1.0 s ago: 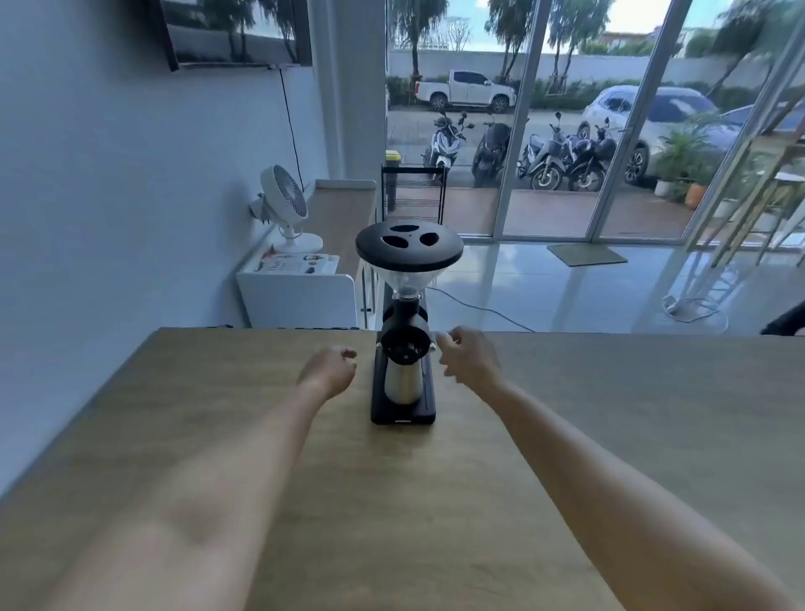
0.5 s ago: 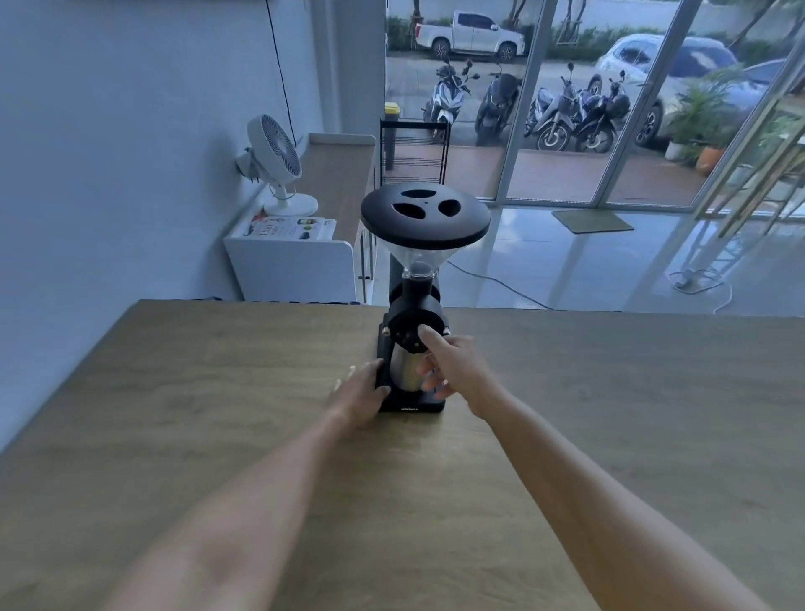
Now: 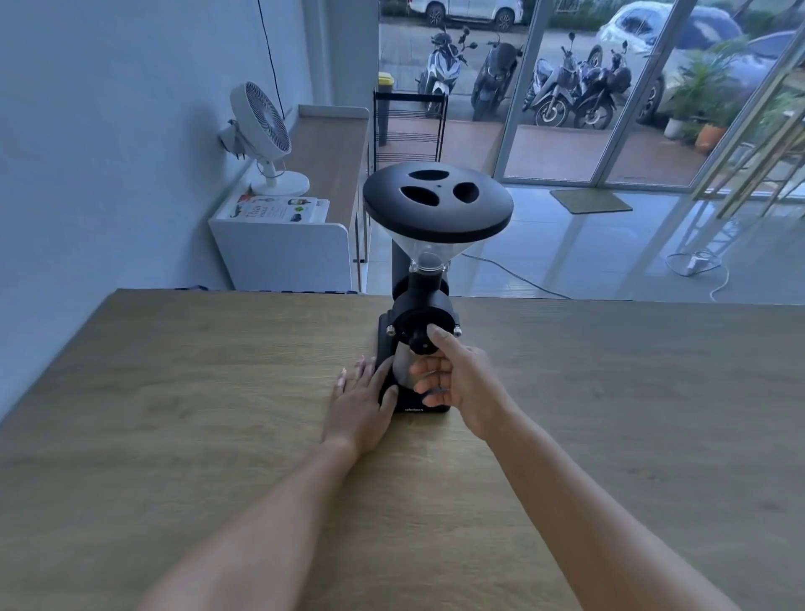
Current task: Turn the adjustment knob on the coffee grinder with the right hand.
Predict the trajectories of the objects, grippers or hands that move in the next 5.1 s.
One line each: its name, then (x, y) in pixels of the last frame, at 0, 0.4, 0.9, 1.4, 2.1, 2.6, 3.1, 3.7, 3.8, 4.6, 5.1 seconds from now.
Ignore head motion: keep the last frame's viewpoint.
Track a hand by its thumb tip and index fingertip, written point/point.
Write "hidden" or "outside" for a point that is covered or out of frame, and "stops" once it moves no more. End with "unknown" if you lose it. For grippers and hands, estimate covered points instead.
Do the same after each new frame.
right hand: (427, 329)/(413, 356) (425, 329)/(409, 353) (421, 330)/(414, 349) (417, 328)/(422, 347) (416, 328)/(418, 354) (426, 328)/(406, 346) (423, 325)/(412, 344) (420, 327)/(420, 345) (420, 327)/(420, 344) (434, 324)/(397, 352) (430, 327)/(403, 349)

